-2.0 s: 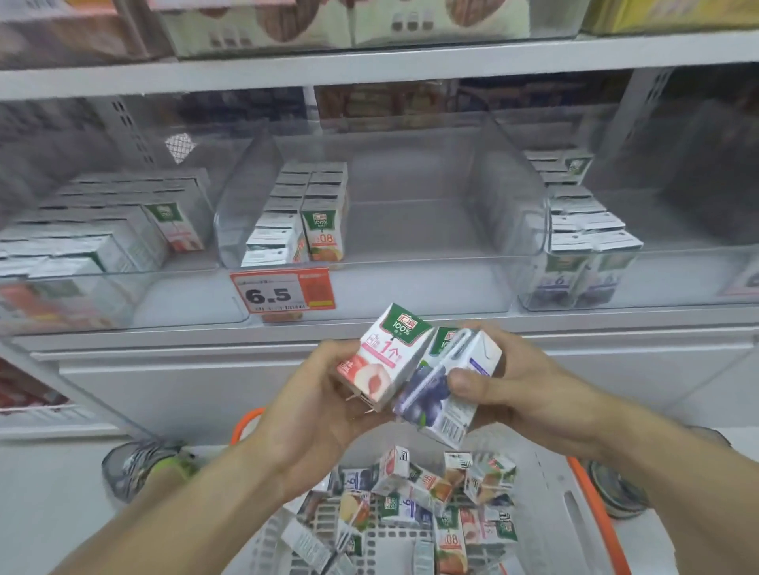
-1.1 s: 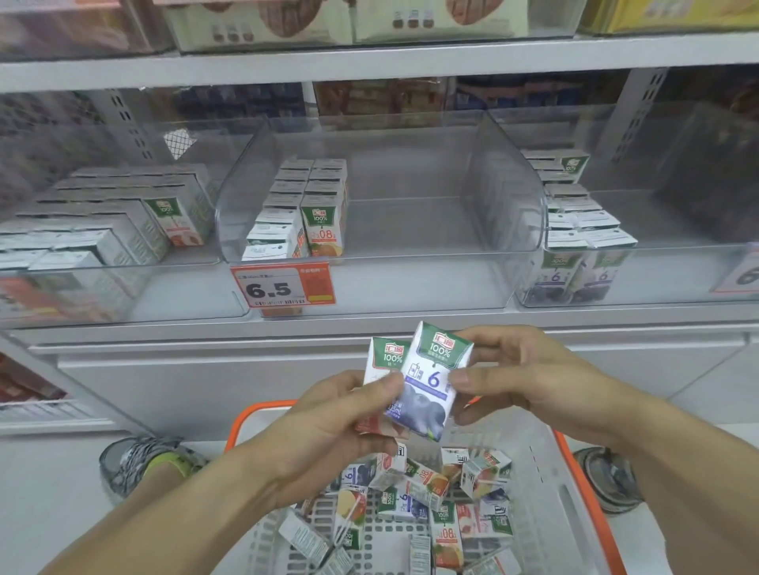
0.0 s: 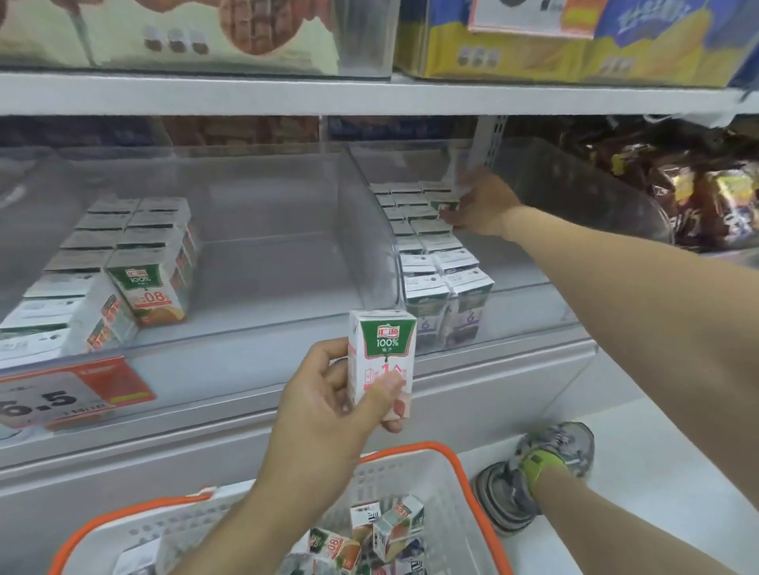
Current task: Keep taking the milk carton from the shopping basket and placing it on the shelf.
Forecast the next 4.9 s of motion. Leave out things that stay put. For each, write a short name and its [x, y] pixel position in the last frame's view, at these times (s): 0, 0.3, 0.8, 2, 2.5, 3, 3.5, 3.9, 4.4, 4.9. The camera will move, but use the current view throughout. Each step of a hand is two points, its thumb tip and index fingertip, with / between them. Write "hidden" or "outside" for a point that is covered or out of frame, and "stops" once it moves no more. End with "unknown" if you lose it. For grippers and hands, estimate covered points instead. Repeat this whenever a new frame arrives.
pink peach drink carton: [382, 362] [375, 368] [182, 439] outside stops
left hand: [398, 378]/[378, 348] [395, 423]/[366, 363] [127, 495]/[125, 447] outside outside outside outside outside outside outside
right hand: [449, 222]/[456, 189] [475, 225]/[474, 220] [108, 486]/[135, 416] outside outside outside outside outside outside outside

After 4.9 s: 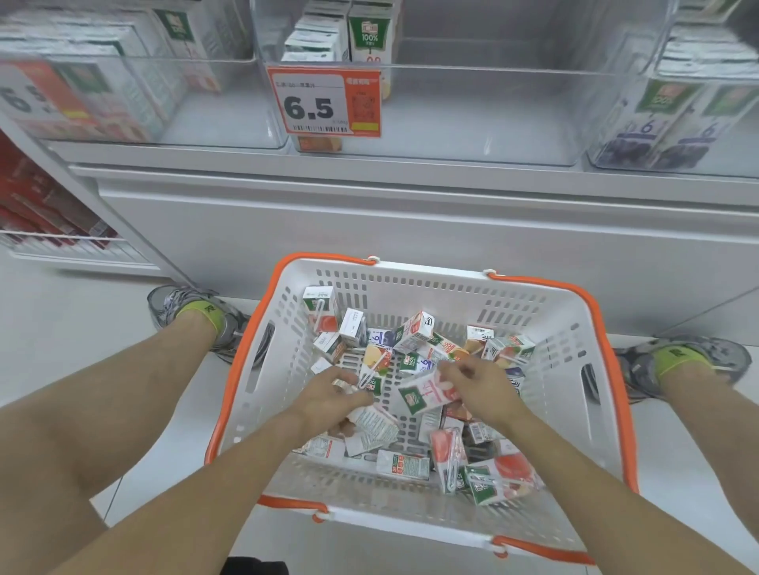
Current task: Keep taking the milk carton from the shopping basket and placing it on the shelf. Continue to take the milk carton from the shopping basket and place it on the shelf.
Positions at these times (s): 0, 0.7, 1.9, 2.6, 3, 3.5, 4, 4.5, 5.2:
pink peach drink carton: [371, 424] [411, 353] [417, 238] [424, 235] [434, 239] [430, 249] [149, 56] outside [148, 28]
pink peach drink carton: [427, 391] [479, 357] [463, 244] [476, 245] [471, 281] [455, 277] [199, 103] [147, 20] [156, 72]
left hand: [374, 396]/[359, 387] [405, 330]/[420, 344] [459, 209]/[450, 249] [452, 217]/[450, 249] [481, 259]/[465, 278] [445, 281]/[430, 257] [189, 170]/[198, 77] [123, 113]/[62, 39] [127, 115]/[59, 38]
right hand: [439, 363]/[442, 386] [477, 350]/[490, 327] [469, 247]/[474, 266] [485, 258]/[480, 169] [456, 280]/[450, 194] [451, 267]/[455, 225] [160, 93]/outside [120, 19]/outside [132, 51]/[182, 11]

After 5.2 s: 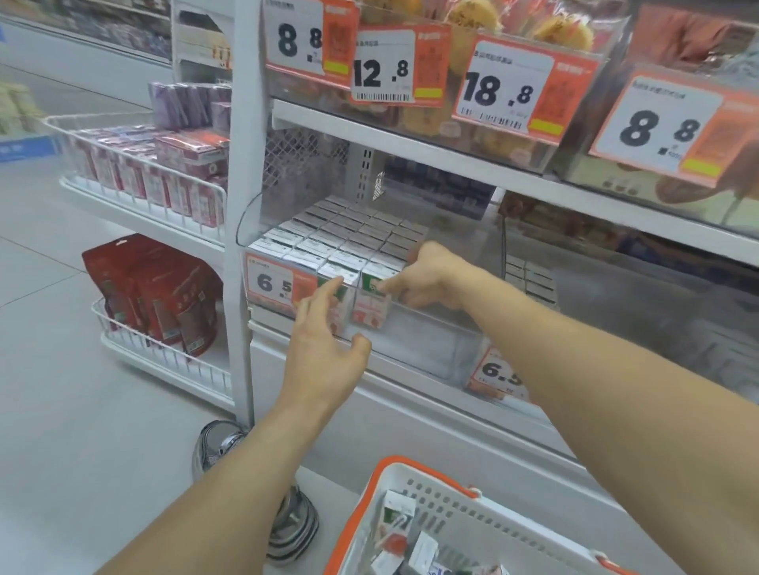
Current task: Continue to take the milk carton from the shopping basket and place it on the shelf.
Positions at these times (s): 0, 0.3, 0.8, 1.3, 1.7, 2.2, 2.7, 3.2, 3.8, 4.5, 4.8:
orange fruit drink carton: outside outside outside outside outside outside [635, 530] outside outside [562, 352] [547, 353]
orange fruit drink carton: outside outside outside outside outside outside [685, 549] outside [694, 566] [562, 329] [548, 324]
left hand: [360, 335]/[343, 276] [427, 430]/[426, 422] outside outside outside outside/[524, 574] [656, 484]/[678, 517] outside [686, 568]/[600, 458] [509, 377]/[495, 302] [507, 370]/[496, 301]
right hand: [377, 289]/[410, 267] [452, 408]/[456, 406] outside outside outside outside outside/[694, 531] outside/[629, 549] outside/[645, 531] [542, 361]/[534, 314] [537, 362]/[554, 315]

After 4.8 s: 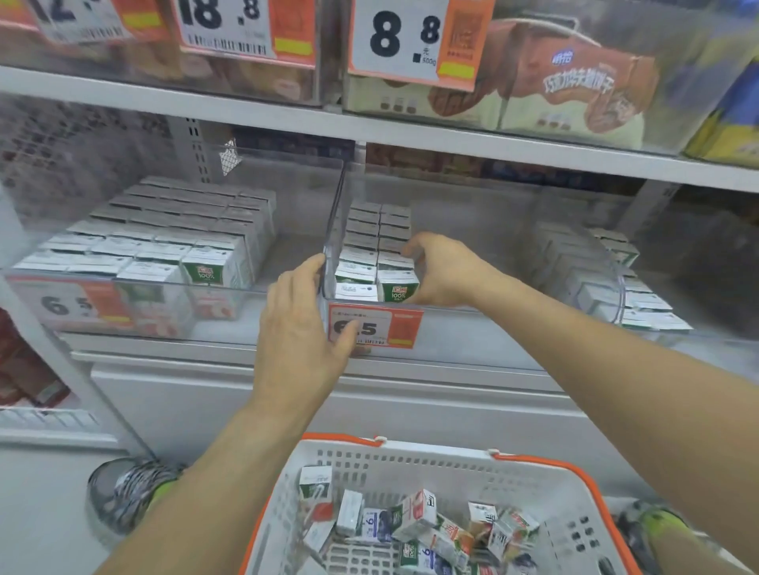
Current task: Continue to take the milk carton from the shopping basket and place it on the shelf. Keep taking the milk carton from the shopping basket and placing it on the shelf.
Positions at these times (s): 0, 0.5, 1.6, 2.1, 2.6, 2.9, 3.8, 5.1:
pink peach drink carton: outside outside outside outside [496, 565] [477, 451] [452, 446] [276, 296]
orange fruit drink carton: [448, 539] [448, 539] hidden [483, 574] [632, 479] [559, 397] [493, 402] hidden
left hand: [356, 322]/[323, 256] [349, 307]/[324, 259] outside outside [531, 543]/[512, 552] [505, 437]/[484, 436] [496, 392]/[468, 375] [220, 230]/[223, 209]
right hand: [392, 303]/[404, 252] [437, 258]/[446, 246] [451, 556]/[442, 519] outside [664, 481]/[659, 492] [585, 409]/[546, 402] [509, 395]/[494, 359] [266, 319]/[276, 252]

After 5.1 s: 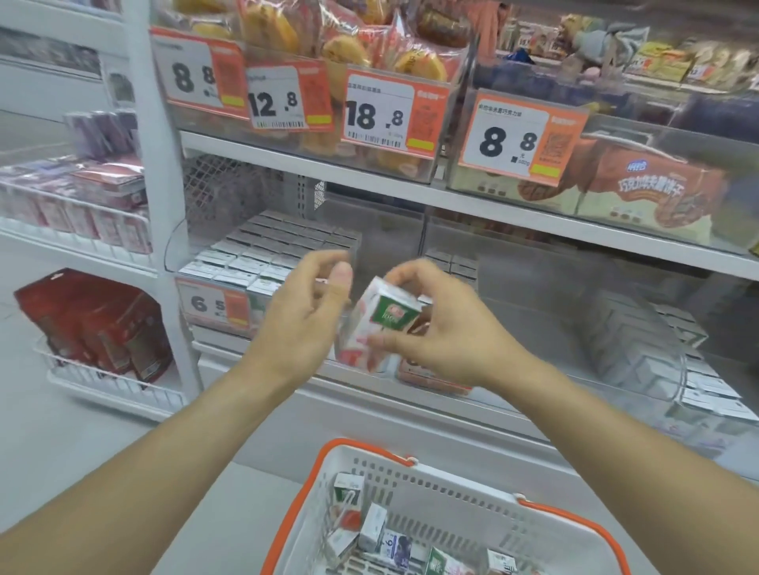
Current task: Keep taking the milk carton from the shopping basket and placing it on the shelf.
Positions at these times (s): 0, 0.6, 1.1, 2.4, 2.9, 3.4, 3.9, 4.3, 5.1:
pink peach drink carton: [377, 325] [295, 313] [299, 319] stops
pink peach drink carton: [347, 500] [347, 500] [347, 500] [419, 486] [611, 485] [634, 414] [621, 420] [627, 454] [355, 259]
purple grape drink carton: [372, 526] [372, 526] [372, 526] [487, 521] [720, 508] [751, 359] [699, 353] [705, 352] [705, 352]
left hand: [348, 270]/[347, 253] [284, 324]/[267, 294] [376, 456]/[379, 447] [441, 440]/[463, 481] [746, 542]/[686, 481] [690, 410]/[677, 380] [678, 415]/[657, 392] [707, 473]/[669, 395] [324, 309]/[304, 265]
right hand: [370, 341]/[385, 291] [305, 303]/[306, 289] [449, 504]/[439, 486] [539, 561]/[502, 501] outside/[751, 485] [754, 358]/outside [699, 362]/[699, 339] [736, 457]/[717, 402] [363, 253]/[367, 230]

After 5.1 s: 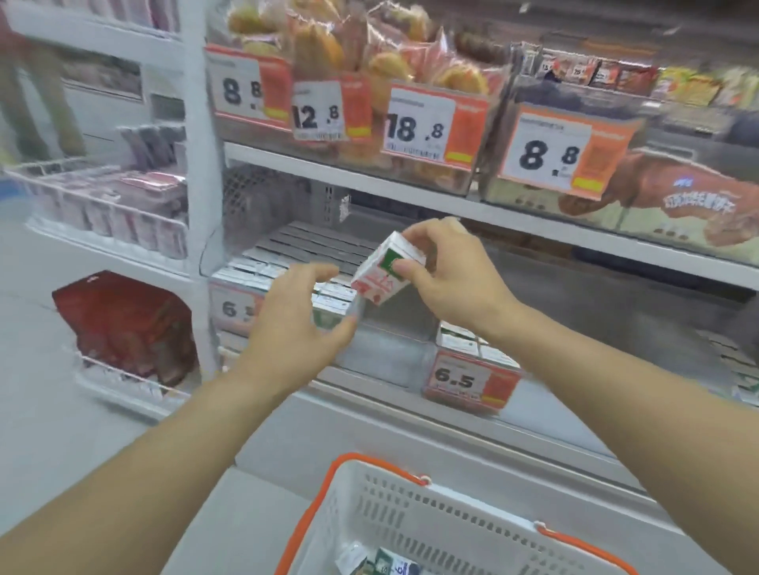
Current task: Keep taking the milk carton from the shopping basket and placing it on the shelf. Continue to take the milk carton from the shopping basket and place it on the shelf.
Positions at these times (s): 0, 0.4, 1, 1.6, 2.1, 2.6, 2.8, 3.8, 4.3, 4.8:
pink peach drink carton: outside outside outside outside outside outside outside outside outside [516, 464]
pink peach drink carton: outside outside outside outside outside outside outside outside [525, 571] [572, 459]
left hand: [355, 316]/[336, 272] [385, 287]/[375, 266] [404, 267]/[392, 255] [389, 263]/[386, 241] [399, 233]/[391, 227] [400, 545]/[404, 536] outside outside [452, 546]/outside [510, 424]/[506, 458]
right hand: [396, 261]/[400, 240] [384, 263]/[379, 234] [413, 335]/[426, 283] [414, 335]/[427, 285] [417, 335]/[433, 281] [465, 551]/[454, 524] outside outside outside/[537, 545] [590, 485]/[594, 441]

